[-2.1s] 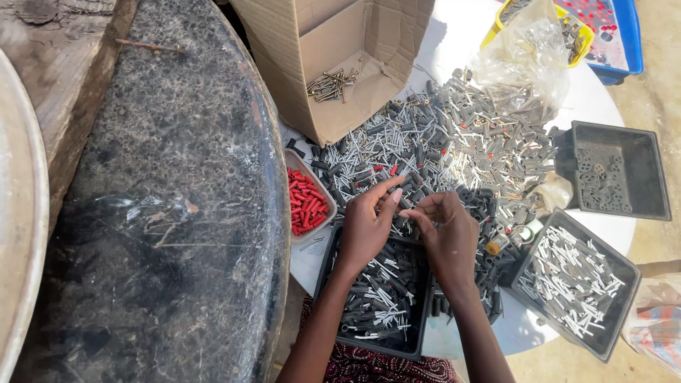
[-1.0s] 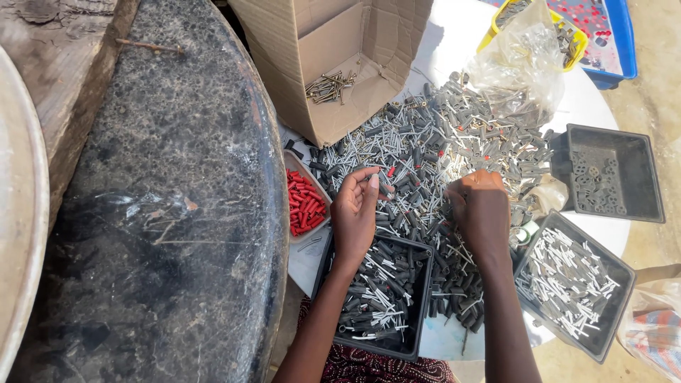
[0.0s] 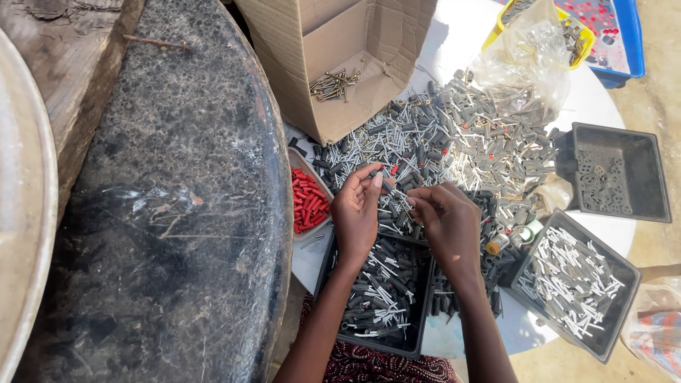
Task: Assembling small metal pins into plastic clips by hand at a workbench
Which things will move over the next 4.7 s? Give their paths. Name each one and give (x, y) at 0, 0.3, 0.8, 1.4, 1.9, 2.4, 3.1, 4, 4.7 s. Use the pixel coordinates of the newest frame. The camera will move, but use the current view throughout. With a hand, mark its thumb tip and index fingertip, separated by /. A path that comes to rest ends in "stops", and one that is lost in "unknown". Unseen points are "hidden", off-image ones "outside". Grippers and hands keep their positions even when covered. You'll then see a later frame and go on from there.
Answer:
dark grey plastic clip: (380, 179) (391, 188) (380, 180) (379, 181) (378, 181) (380, 181) (393, 190) (409, 198) (429, 228)
thin silver pin: hidden hidden hidden hidden (403, 183) (397, 188) (401, 197) hidden hidden
left hand: (378, 177)/(379, 165) (387, 182)/(388, 169) (374, 177)/(378, 164) (371, 177)/(375, 166) (367, 175)/(372, 166) (369, 175)/(371, 166) (384, 181)/(385, 170) (400, 189)/(397, 188) (377, 175)/(389, 177)
right hand: (412, 198)/(412, 194) (395, 200)/(409, 193) (401, 156)/(406, 140) (402, 160)/(418, 166) (420, 184)/(424, 180) (410, 190)/(413, 189) (404, 197)/(406, 203) (411, 207)/(415, 192) (442, 237)/(435, 223)

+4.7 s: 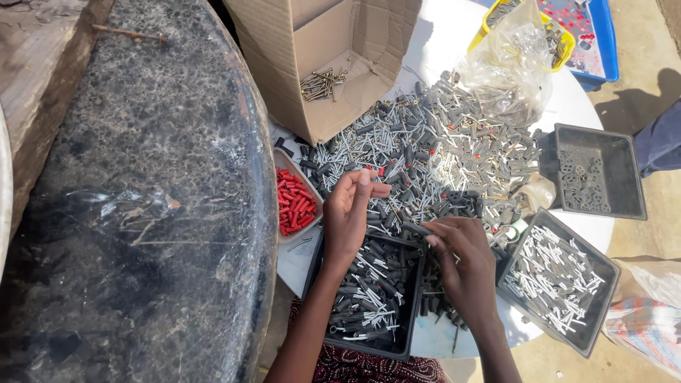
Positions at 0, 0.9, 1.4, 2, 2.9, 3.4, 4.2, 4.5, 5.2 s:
dark grey plastic clip: hidden hidden hidden hidden (444, 182) (391, 193) (338, 184) (341, 185) (359, 185)
brass-coloured screw: hidden hidden hidden hidden hidden hidden hidden (368, 160) (354, 82)
left hand: (364, 176)/(377, 178) (354, 177)/(350, 168) (356, 176)/(350, 168) (361, 180)/(356, 170) (382, 185)/(377, 171) (393, 188)/(388, 185) (325, 177)/(334, 177) (328, 176)/(338, 177) (353, 180)/(352, 177)
right hand: (430, 239)/(423, 224) (405, 184)/(408, 160) (404, 200)/(408, 191) (430, 148)/(423, 142) (445, 190)/(453, 187) (393, 201)/(395, 195) (357, 157)/(354, 151) (364, 162)/(370, 157) (364, 97)/(373, 71)

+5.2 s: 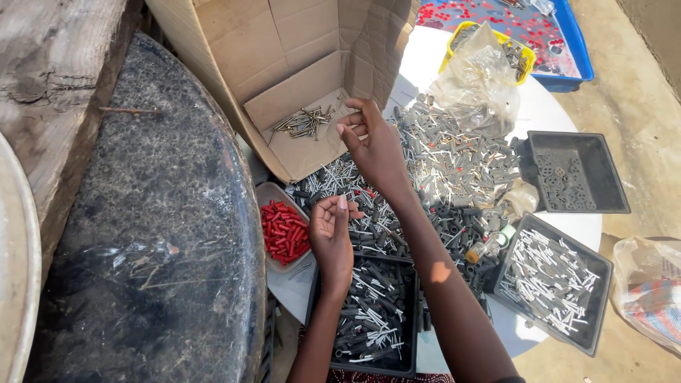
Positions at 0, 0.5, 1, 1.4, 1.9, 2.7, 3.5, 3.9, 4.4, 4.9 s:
dark grey plastic clip: (347, 206) (352, 207) (354, 209) (356, 210) (357, 210) (358, 210) (358, 211) (358, 211) (357, 211) (370, 213)
brass-coloured screw: hidden hidden hidden hidden hidden hidden hidden (430, 182) (424, 188) (382, 211)
left hand: (341, 203)/(340, 199) (349, 203)/(351, 199) (350, 204)/(353, 200) (351, 205)/(354, 200) (351, 204)/(354, 200) (352, 205)/(355, 201) (352, 206)/(355, 203) (352, 206)/(355, 203) (352, 206)/(355, 203) (375, 211)/(374, 202)
right hand: (341, 127)/(347, 104) (414, 178)/(419, 181) (403, 186)/(410, 187) (413, 188)/(417, 189) (423, 188)/(425, 194) (429, 190)/(431, 198) (428, 188)/(432, 190) (437, 177)/(441, 174) (434, 184)/(438, 183) (381, 212)/(379, 209)

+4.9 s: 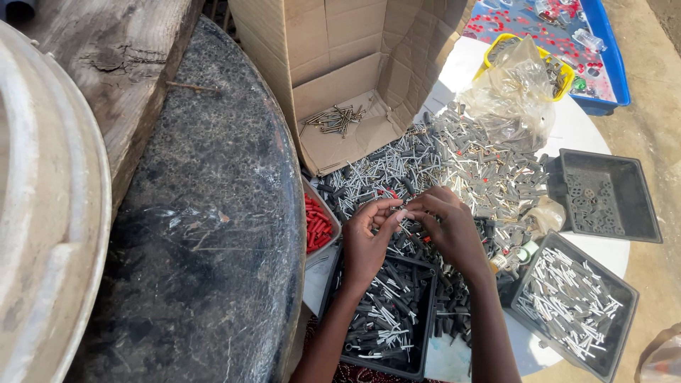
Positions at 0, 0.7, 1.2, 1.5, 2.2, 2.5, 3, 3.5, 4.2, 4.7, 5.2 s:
dark grey plastic clip: (396, 213) (388, 209) (377, 208) (379, 206) (371, 207) (362, 207) (359, 208) (359, 207) (360, 206) (360, 206) (371, 207)
short brass-coloured screw: hidden hidden hidden hidden hidden hidden hidden hidden (422, 110) (331, 149) (331, 149)
left hand: (402, 211)/(402, 202) (392, 207)/(391, 196) (372, 202)/(380, 197) (372, 203)/(381, 196) (374, 206)/(382, 191) (362, 205)/(374, 192) (359, 204)/(369, 192) (359, 204)/(367, 191) (360, 203)/(365, 192) (360, 204)/(367, 192) (377, 206)/(379, 193)
right hand: (407, 213)/(405, 210) (414, 208)/(414, 208) (437, 126)/(434, 110) (434, 195)/(440, 183) (428, 190)/(435, 187) (422, 190)/(425, 183) (459, 177)/(460, 179) (428, 183)/(432, 181) (431, 111)/(428, 105) (438, 181)/(439, 166) (434, 186)/(437, 181)

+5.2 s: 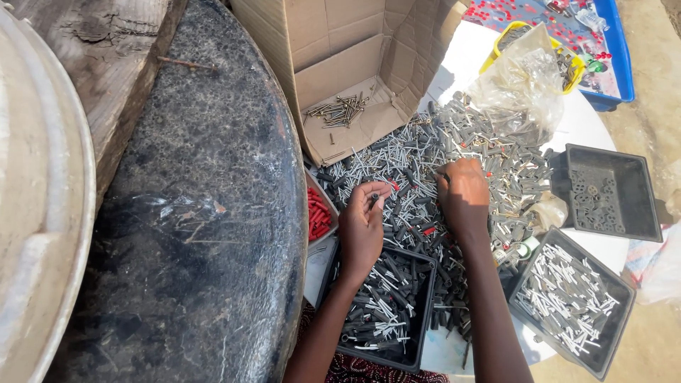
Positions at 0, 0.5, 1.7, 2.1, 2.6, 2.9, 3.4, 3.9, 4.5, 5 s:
dark grey plastic clip: (372, 200) (378, 203) hidden hidden hidden hidden hidden (402, 205) (406, 216) (405, 214)
left hand: (379, 199)/(382, 185) (386, 207)/(386, 189) (345, 167)/(329, 163) (357, 161)/(340, 154) (353, 164)/(335, 161) (357, 163)/(336, 161) (368, 149)/(352, 143) (412, 211)/(408, 184) (415, 221)/(408, 200) (413, 222)/(409, 200)
right hand: (437, 179)/(440, 174) (418, 207)/(417, 200) (424, 207)/(441, 211) (408, 220)/(414, 217) (402, 224)/(408, 224) (402, 225)/(406, 222) (454, 202)/(458, 203) (459, 154)/(463, 150) (465, 169)/(465, 169) (456, 153)/(458, 152)

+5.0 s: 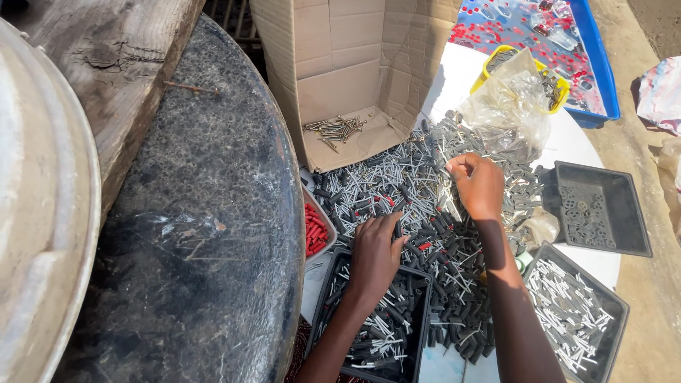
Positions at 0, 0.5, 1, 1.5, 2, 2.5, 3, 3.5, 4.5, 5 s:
thin silver pin: hidden hidden hidden hidden (468, 224) (450, 222) (454, 167) hidden hidden hidden
left hand: (406, 235)/(402, 213) (406, 235)/(401, 213) (403, 236)/(401, 212) (402, 234)/(401, 210) (399, 228)/(399, 219) (399, 229)/(402, 220) stops
right hand: (448, 168)/(449, 168) (445, 170)/(449, 164) (436, 201)/(435, 192) (444, 212)/(445, 211) (467, 231)/(477, 236) (451, 227)/(460, 227) (462, 166)/(461, 168) (446, 170)/(451, 150) (450, 174)/(455, 173) (439, 174)/(445, 176)

